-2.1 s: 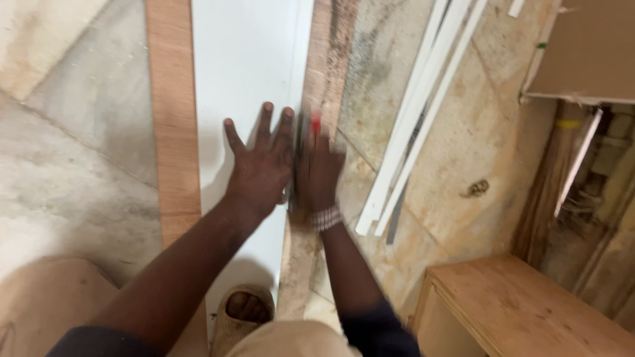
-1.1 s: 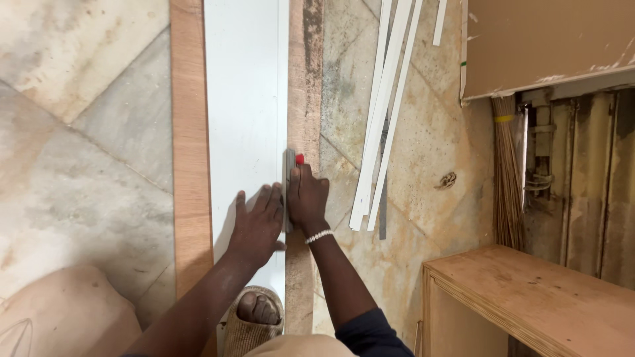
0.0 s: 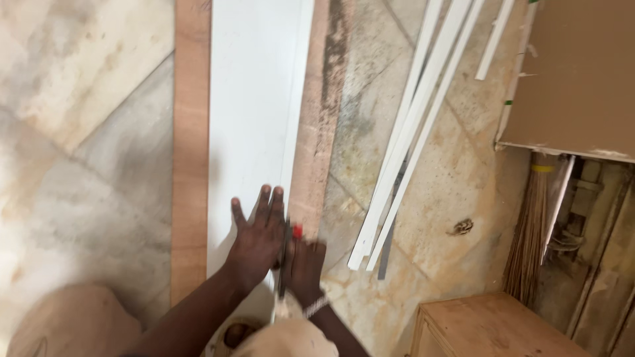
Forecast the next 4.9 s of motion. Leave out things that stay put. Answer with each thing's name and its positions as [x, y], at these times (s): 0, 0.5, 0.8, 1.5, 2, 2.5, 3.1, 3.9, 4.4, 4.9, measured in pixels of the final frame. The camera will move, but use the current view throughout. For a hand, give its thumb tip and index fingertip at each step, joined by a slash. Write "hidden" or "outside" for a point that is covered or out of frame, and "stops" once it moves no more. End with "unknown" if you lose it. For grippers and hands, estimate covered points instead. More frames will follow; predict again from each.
metal hand plane with red knob: [290, 260] [292, 201] [280, 264] [298, 172] [287, 260] [303, 118] [305, 119] [305, 119] [295, 235] [300, 120]
left hand: [273, 257]/[275, 206] [263, 288]/[266, 224] [259, 304]/[264, 252] [264, 281]/[268, 223] [265, 278]/[272, 215] [263, 270]/[270, 211] [257, 278]/[265, 229] [267, 261]/[276, 193] [279, 253]/[282, 187] [277, 263]/[281, 195]
right hand: [287, 242]/[285, 227] [289, 187]/[294, 183] [278, 253]/[281, 249] [298, 155]/[299, 153] [284, 249]/[286, 242] [306, 97]/[308, 99] [264, 283]/[269, 283] [308, 180]/[316, 179] [291, 215]/[295, 200] [303, 95]/[308, 91]

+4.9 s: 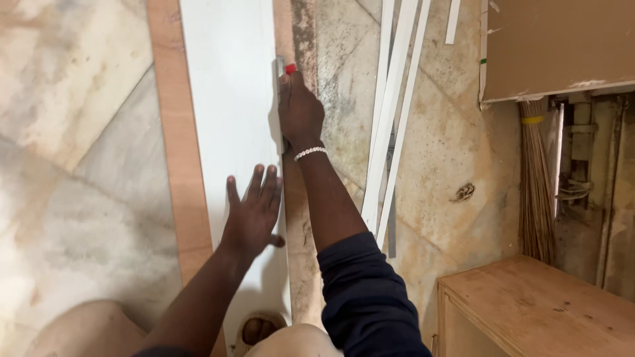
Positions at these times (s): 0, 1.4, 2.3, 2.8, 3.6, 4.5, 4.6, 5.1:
metal hand plane with red knob: [287, 102] [297, 128] [292, 185] [287, 263] [297, 135] [297, 130] [295, 166] [291, 246]
left hand: [281, 244]/[277, 175] [276, 270]/[275, 203] [273, 275]/[272, 207] [270, 287]/[270, 228] [276, 267]/[276, 195] [276, 262]/[275, 192] [272, 263]/[272, 194] [276, 270]/[275, 210]
right hand: [285, 74]/[291, 72] [296, 107]/[298, 106] [289, 162]/[292, 162] [287, 250]/[288, 252] [295, 116]/[298, 116] [293, 107]/[296, 107] [293, 142]/[296, 142] [290, 230]/[291, 231]

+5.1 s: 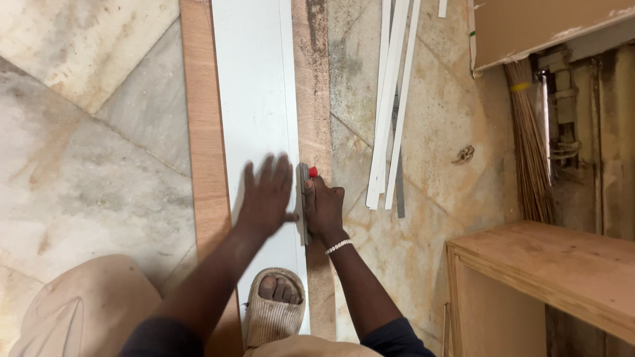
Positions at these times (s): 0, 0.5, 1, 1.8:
metal hand plane with red knob: [309, 203] [310, 133] [319, 218] [308, 147]
left hand: [298, 227]/[291, 166] [296, 203]/[292, 146] [300, 194]/[290, 137] [294, 226]/[289, 160]
right hand: [308, 184]/[307, 190] [305, 126]/[307, 112] [313, 198]/[312, 189] [307, 124]/[308, 127]

